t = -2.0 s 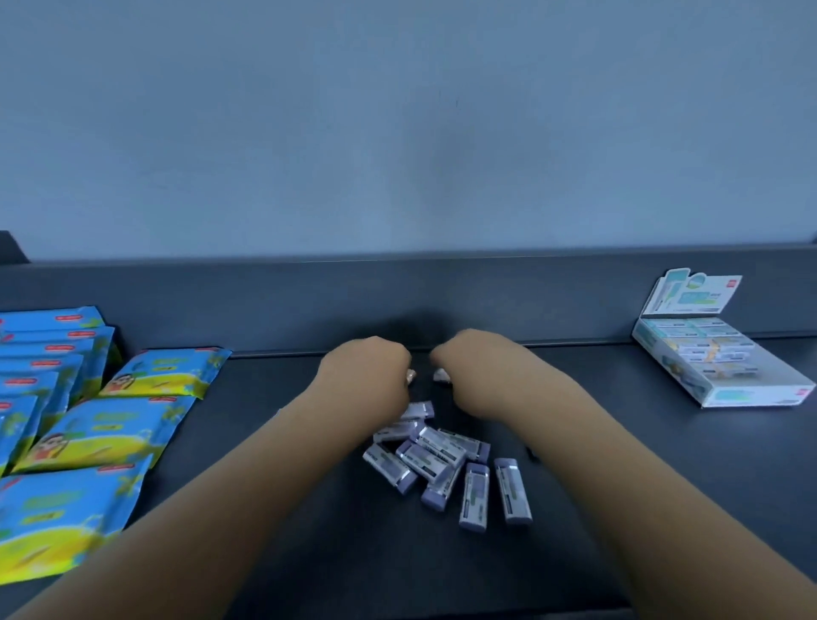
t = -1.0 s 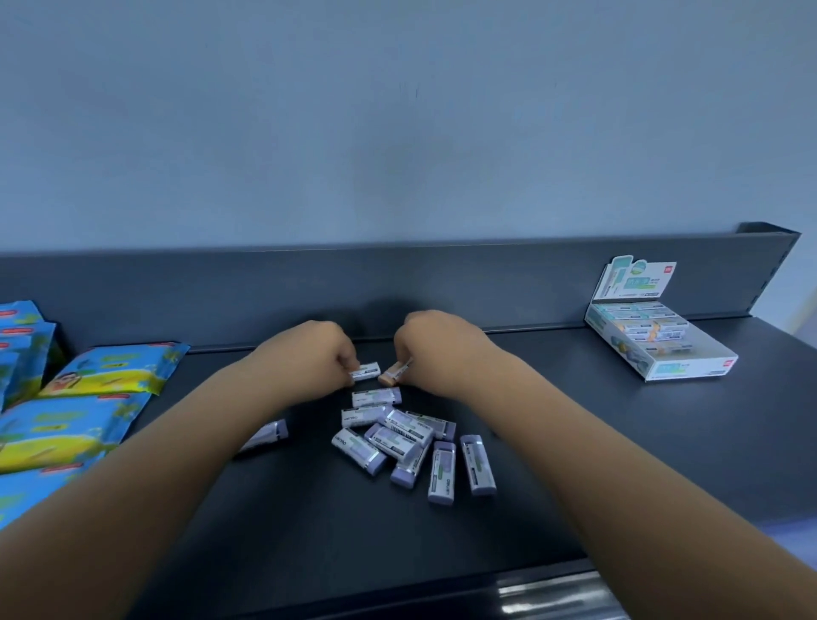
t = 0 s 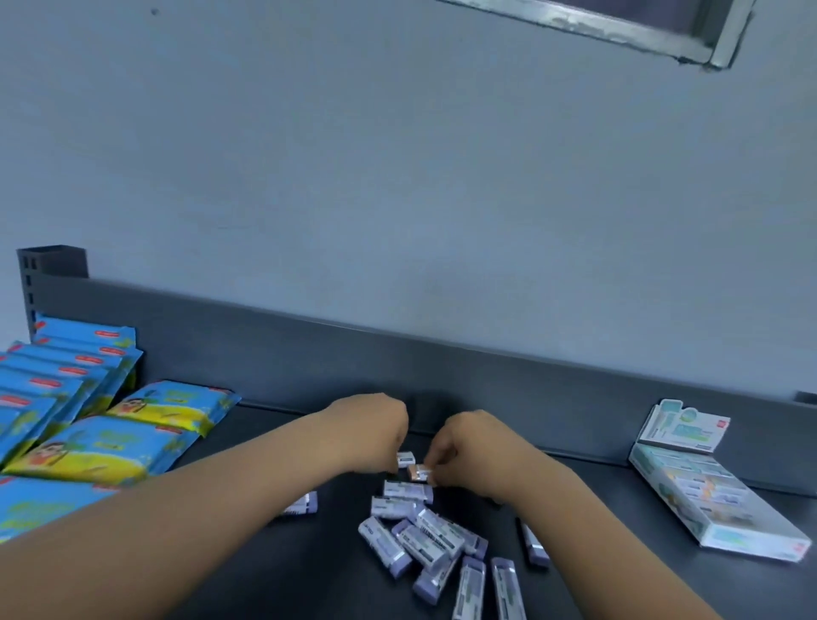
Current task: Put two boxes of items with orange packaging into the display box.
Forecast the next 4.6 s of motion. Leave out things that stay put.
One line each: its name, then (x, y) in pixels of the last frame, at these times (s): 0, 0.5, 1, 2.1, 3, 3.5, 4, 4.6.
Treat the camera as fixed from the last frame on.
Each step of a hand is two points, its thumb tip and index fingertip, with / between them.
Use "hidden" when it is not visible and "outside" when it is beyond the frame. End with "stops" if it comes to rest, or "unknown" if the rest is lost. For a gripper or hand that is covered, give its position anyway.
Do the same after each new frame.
orange-ended eraser box: (405, 459) (443, 358) (532, 364) (707, 425) (729, 501) (709, 500) (707, 503) (727, 503)
orange-ended eraser box: (420, 473) (483, 367) (574, 371) (745, 421) (784, 493) (744, 507) (725, 510) (745, 509)
left hand: (390, 460)/(380, 459) (430, 349)/(426, 349) (528, 362)/(539, 361) (710, 432)/(716, 415) (747, 492)/(724, 486) (716, 496)/(701, 494) (705, 489)/(691, 501) (748, 488)/(706, 497)
right hand: (430, 474)/(425, 468) (475, 375)/(475, 373) (571, 389)/(578, 368) (756, 436)/(758, 411) (799, 493)/(786, 482) (764, 505)/(750, 499) (752, 517)/(758, 515) (763, 497)/(744, 494)

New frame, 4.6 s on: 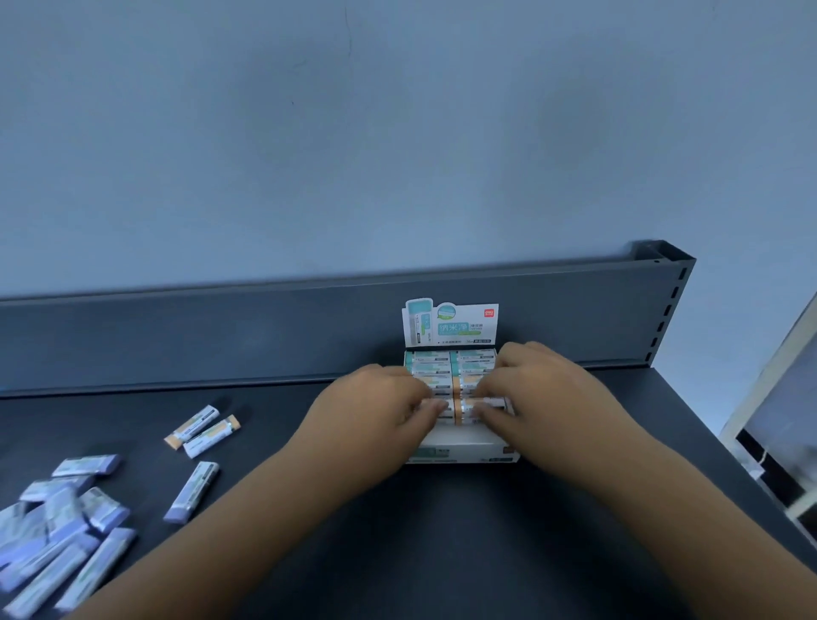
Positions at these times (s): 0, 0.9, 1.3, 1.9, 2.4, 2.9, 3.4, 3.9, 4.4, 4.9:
orange-ended eraser box: (442, 410) (418, 412) stops
orange-ended eraser box: (192, 427) (192, 427) (192, 427) (192, 427) (192, 427) (193, 424) (176, 419) (160, 415) (152, 425) (53, 404)
orange-ended eraser box: (212, 436) (212, 436) (212, 436) (212, 436) (212, 436) (203, 439) (196, 437) (200, 441) (185, 448) (153, 405)
left hand: (442, 397)/(425, 407) (302, 406)/(293, 370) (303, 411)/(296, 374) (241, 446)/(237, 405) (82, 447)/(112, 413) (101, 445)/(154, 441) (126, 436)/(89, 440) (128, 437)/(109, 419) (93, 438)/(113, 429) outside/(0, 402)
right hand: (471, 400)/(475, 395) (332, 414)/(367, 379) (331, 423)/(370, 381) (240, 421)/(285, 400) (150, 442)/(168, 442) (166, 443)/(153, 459) (158, 445)/(169, 445) (186, 450)/(185, 440) (175, 450)/(166, 452) (113, 412)/(110, 412)

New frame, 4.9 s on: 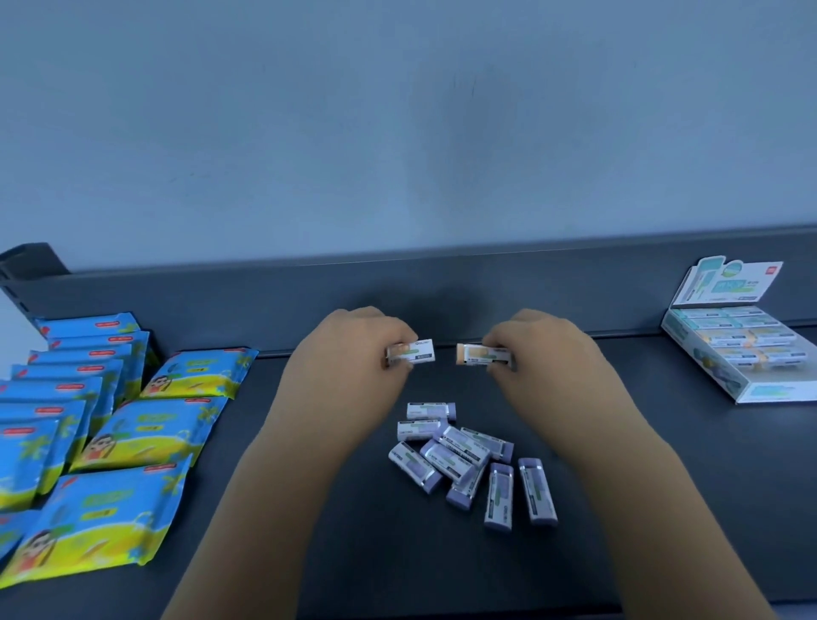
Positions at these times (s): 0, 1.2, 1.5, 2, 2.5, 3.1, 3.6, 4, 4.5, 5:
orange-ended eraser box: (410, 353) (606, 386) (680, 390) (684, 373) (756, 356) (729, 352) (721, 352) stops
orange-ended eraser box: (484, 355) (685, 378) (735, 386) (751, 361) (812, 348) (781, 349) (783, 346) stops
left hand: (402, 355)/(419, 345) (619, 386)/(627, 377) (719, 398)/(712, 379) (710, 373)/(714, 360) (786, 361)/(786, 343) (757, 352)/(751, 343) (743, 353)/(746, 342) (738, 362)/(734, 319) outside/(763, 300) outside/(794, 301)
right hand: (501, 356)/(492, 357) (719, 373)/(696, 371) (771, 385)/(753, 384) (786, 355)/(757, 344) outside/(811, 331) (814, 359)/(795, 341) (806, 353)/(806, 348) (811, 344)/(783, 324) outside/(792, 302) outside/(790, 296)

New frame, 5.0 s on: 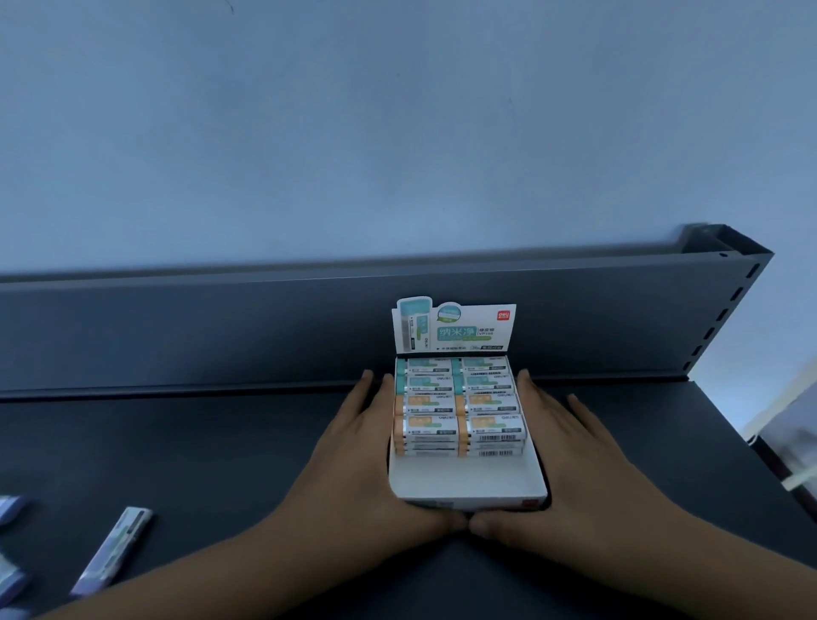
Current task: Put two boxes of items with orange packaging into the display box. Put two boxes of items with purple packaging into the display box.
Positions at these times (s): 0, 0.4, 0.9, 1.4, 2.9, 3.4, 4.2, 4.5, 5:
left hand: (486, 516)/(468, 375) (492, 524)/(470, 379) (438, 423)/(426, 382) (432, 431)/(417, 386) (281, 617)/(286, 456) (199, 604)/(222, 450) outside outside outside
right hand: (469, 530)/(496, 359) (475, 522)/(515, 355) (512, 405)/(512, 367) (491, 435)/(506, 381) (327, 560)/(369, 448) (249, 552)/(300, 427) outside outside outside

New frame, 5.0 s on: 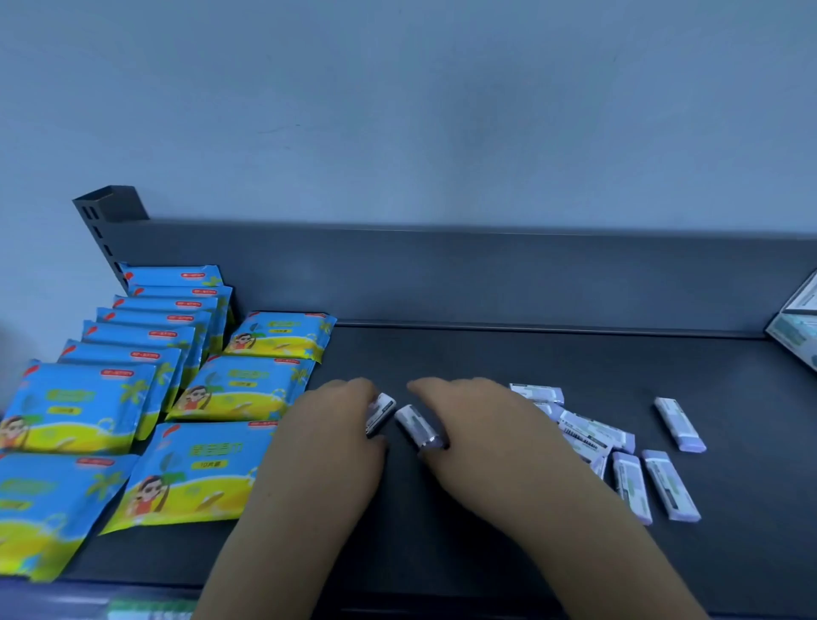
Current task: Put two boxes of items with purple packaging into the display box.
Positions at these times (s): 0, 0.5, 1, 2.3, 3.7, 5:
purple-ended eraser box: (379, 412) (380, 416) (447, 390) outside outside outside
purple-ended eraser box: (419, 428) (427, 433) (514, 406) outside outside outside
left hand: (377, 434)/(375, 412) (370, 408)/(370, 408) (425, 398)/(434, 391) outside outside outside
right hand: (429, 427)/(418, 413) (433, 419)/(422, 419) (518, 400)/(504, 396) outside outside outside

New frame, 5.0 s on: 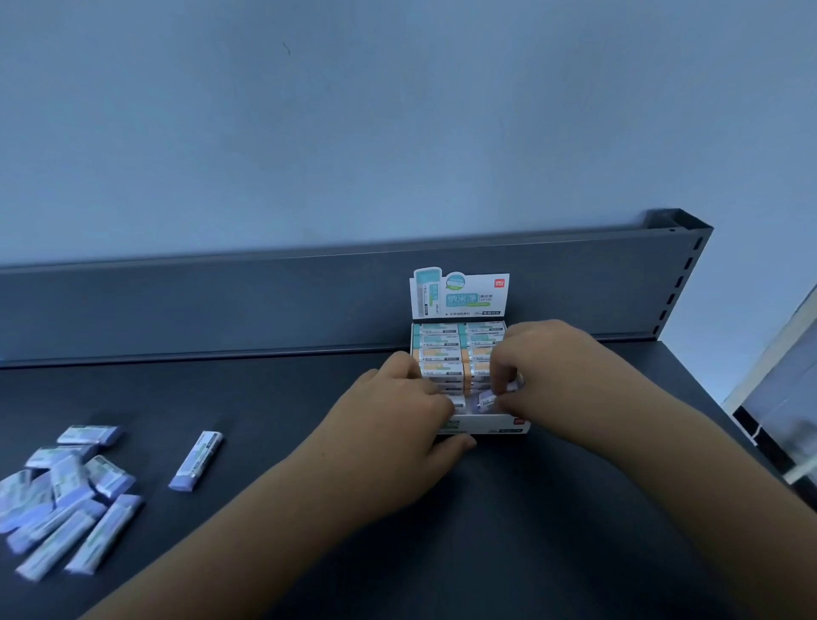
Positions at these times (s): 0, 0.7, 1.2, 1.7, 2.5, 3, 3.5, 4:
purple-ended eraser box: (454, 403) (457, 405) (433, 404) stops
purple-ended eraser box: (57, 456) (57, 456) (57, 456) (57, 456) (57, 456) (55, 454) (53, 451) (51, 434)
purple-ended eraser box: (88, 435) (88, 435) (88, 435) (88, 435) (88, 435) (88, 435) (80, 436) (134, 424)
left hand: (475, 435)/(440, 429) (467, 438)/(444, 424) (404, 394)/(396, 335) (285, 436)/(278, 366) (265, 471)/(245, 382) (67, 473)/(92, 414) (53, 456)/(65, 441) (58, 438)/(60, 411)
right hand: (493, 398)/(495, 390) (470, 387)/(504, 408) (440, 388)/(449, 370) (296, 415)/(339, 370) (262, 431)/(287, 383) (78, 468)/(119, 420) (82, 445)/(52, 442) (118, 429)/(112, 433)

